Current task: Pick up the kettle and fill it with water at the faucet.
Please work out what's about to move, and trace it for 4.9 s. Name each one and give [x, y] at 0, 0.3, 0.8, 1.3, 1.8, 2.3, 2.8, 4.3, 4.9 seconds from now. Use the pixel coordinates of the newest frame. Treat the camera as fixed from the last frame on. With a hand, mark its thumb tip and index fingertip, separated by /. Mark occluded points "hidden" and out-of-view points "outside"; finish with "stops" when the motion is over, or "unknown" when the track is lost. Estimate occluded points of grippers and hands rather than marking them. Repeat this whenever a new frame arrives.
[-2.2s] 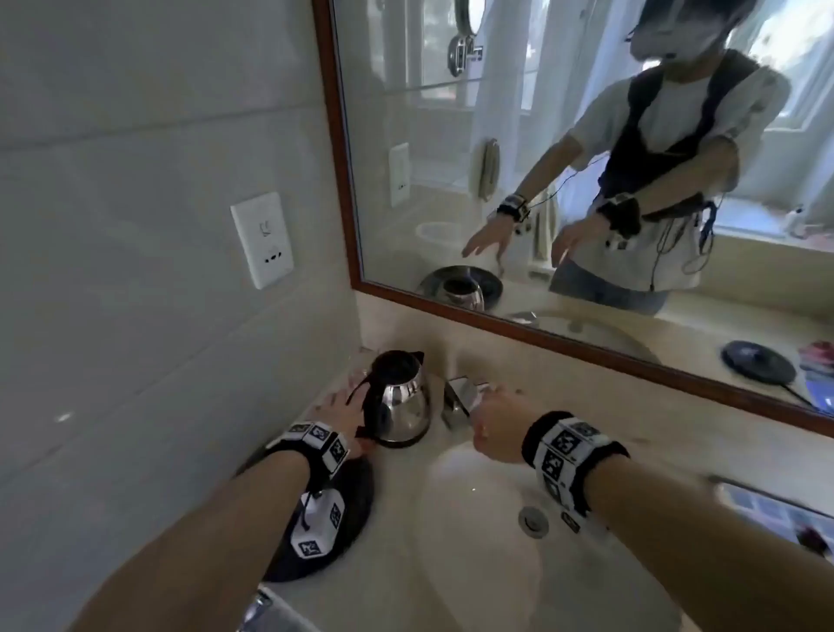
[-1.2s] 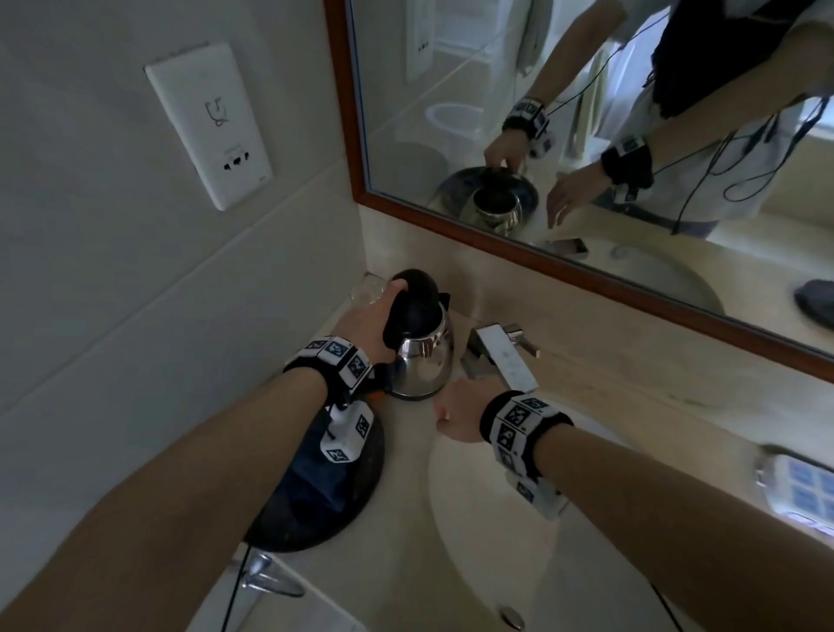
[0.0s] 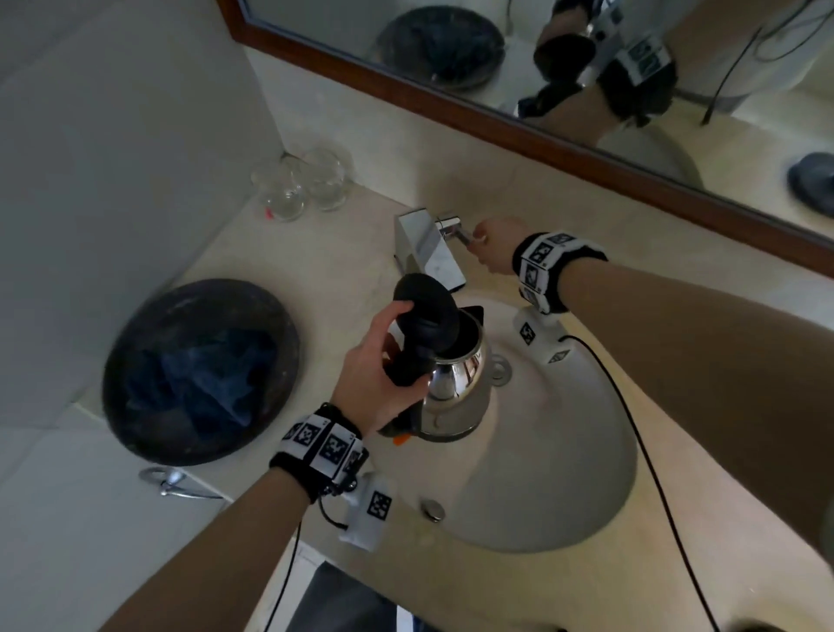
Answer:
steel electric kettle with black lid and handle: [447, 375] [446, 342] [445, 332] [447, 326] stops
left hand: [430, 375]/[411, 305] [426, 346]/[400, 281] [425, 337]/[399, 275] [429, 330]/[404, 265] stops

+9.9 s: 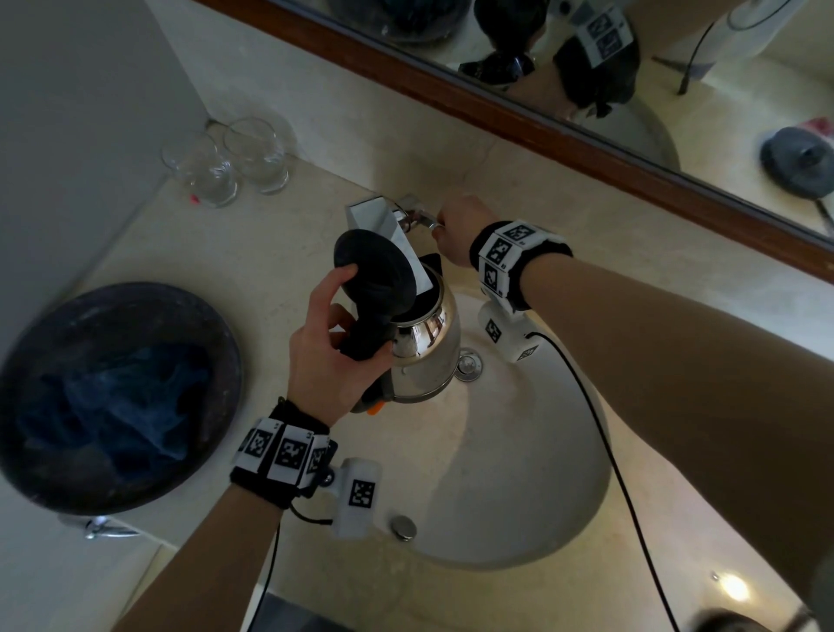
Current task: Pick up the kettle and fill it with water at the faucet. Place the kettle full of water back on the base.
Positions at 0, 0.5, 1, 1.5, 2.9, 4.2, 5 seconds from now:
steel electric kettle with black lid and handle: [414, 336] [414, 337] [413, 338] [405, 342] [472, 332] outside outside
left hand: [397, 341]/[349, 268] [393, 342]/[350, 271] [393, 343]/[352, 270] [385, 350]/[350, 275] [485, 389]/[504, 298] outside outside
right hand: [439, 227]/[447, 234] [438, 227]/[446, 234] [439, 230]/[447, 239] [441, 255]/[443, 265] [593, 332]/[561, 287] outside outside

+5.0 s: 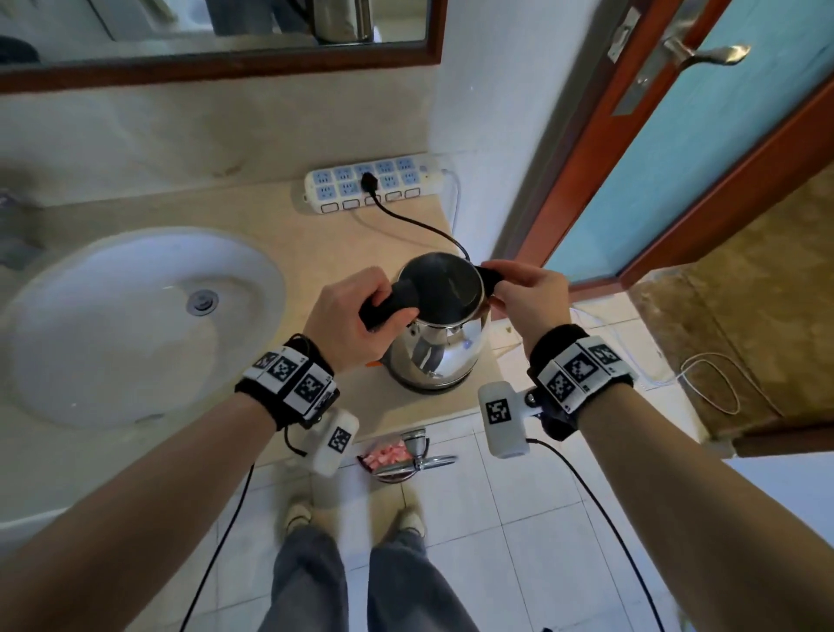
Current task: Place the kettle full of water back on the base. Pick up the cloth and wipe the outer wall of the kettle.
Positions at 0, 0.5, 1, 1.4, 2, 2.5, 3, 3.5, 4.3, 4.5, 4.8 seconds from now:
steel electric kettle with black lid and handle: [435, 326] [437, 328] [435, 341] [435, 341] [435, 341] [435, 341] [435, 341] [435, 341] [451, 320] [454, 327] [449, 330]
dark blue cloth: outside outside outside outside outside outside [367, 198] [485, 336] [416, 362] [421, 374] [424, 383]
left hand: [408, 311]/[374, 310] [412, 318]/[384, 311] [301, 312]/[297, 301] outside outside outside [272, 214]/[309, 188] [481, 299]/[501, 295] [487, 297]/[508, 293] stops
right hand: [499, 295]/[483, 267] [502, 309]/[487, 279] [444, 197]/[422, 174] outside outside outside [343, 187]/[382, 123] [500, 355]/[531, 347] [374, 368]/[407, 365] [398, 379]/[422, 380] [393, 382]/[409, 392]

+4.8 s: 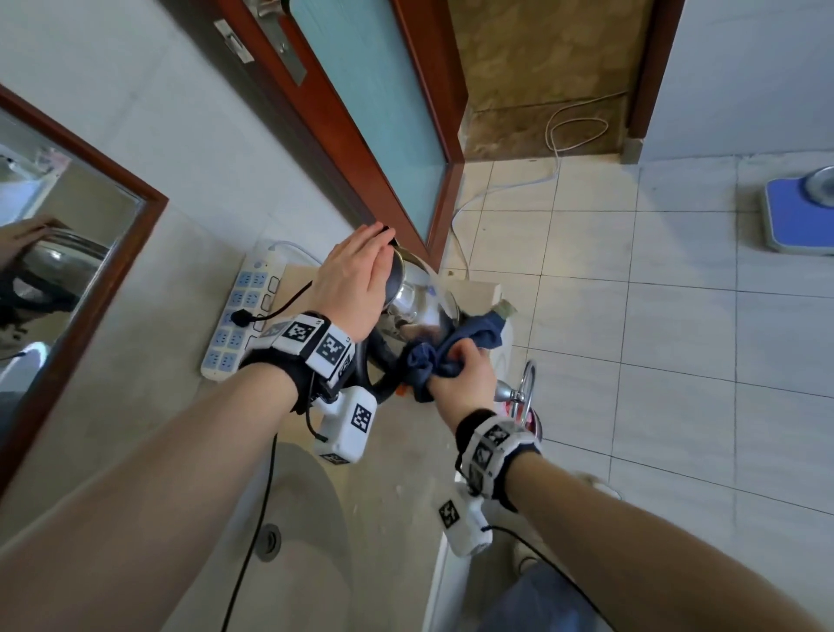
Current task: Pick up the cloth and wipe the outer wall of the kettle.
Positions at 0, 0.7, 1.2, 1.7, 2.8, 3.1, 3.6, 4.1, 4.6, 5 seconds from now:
steel electric kettle with black lid and handle: [410, 310] [402, 316] [407, 322] [408, 319] [407, 314] [411, 310] [410, 307] [403, 302] [405, 307] [381, 334]
dark blue cloth: [443, 352] [431, 280] [440, 277] [429, 271] [426, 268] [427, 250] [433, 252] [421, 346] [440, 385] [424, 303]
left hand: [383, 244]/[392, 228] [383, 246]/[381, 216] [382, 249]/[388, 221] [384, 248]/[392, 226] [383, 248]/[390, 221] [386, 247]/[399, 215] [382, 248]/[393, 221] [382, 246]/[394, 225] [390, 263]/[389, 228] [372, 333]/[359, 211]
right hand: [425, 377]/[441, 365] [442, 268]/[434, 254] [411, 255]/[420, 279] [410, 240]/[393, 233] [393, 227]/[387, 242] [389, 255]/[386, 265] [390, 243]/[387, 257] [425, 323]/[452, 301] [431, 374]/[438, 359] [433, 296]/[385, 297]

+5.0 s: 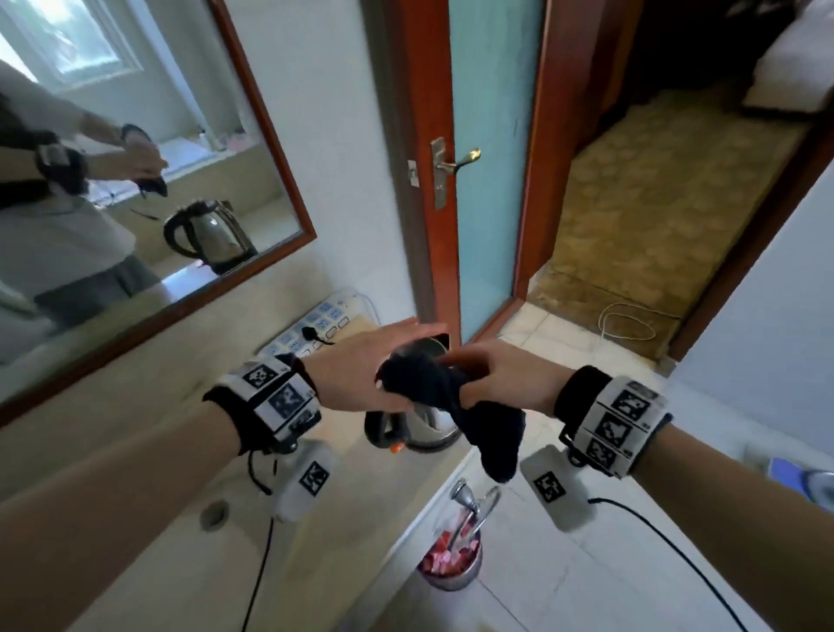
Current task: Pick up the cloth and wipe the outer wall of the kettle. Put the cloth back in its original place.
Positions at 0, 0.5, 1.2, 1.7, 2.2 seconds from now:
dark blue cloth: [456, 401] outside outside outside outside
left hand: [416, 401]/[444, 333] outside outside outside outside
right hand: [461, 400]/[433, 385] [57, 553]/[78, 522] outside outside outside

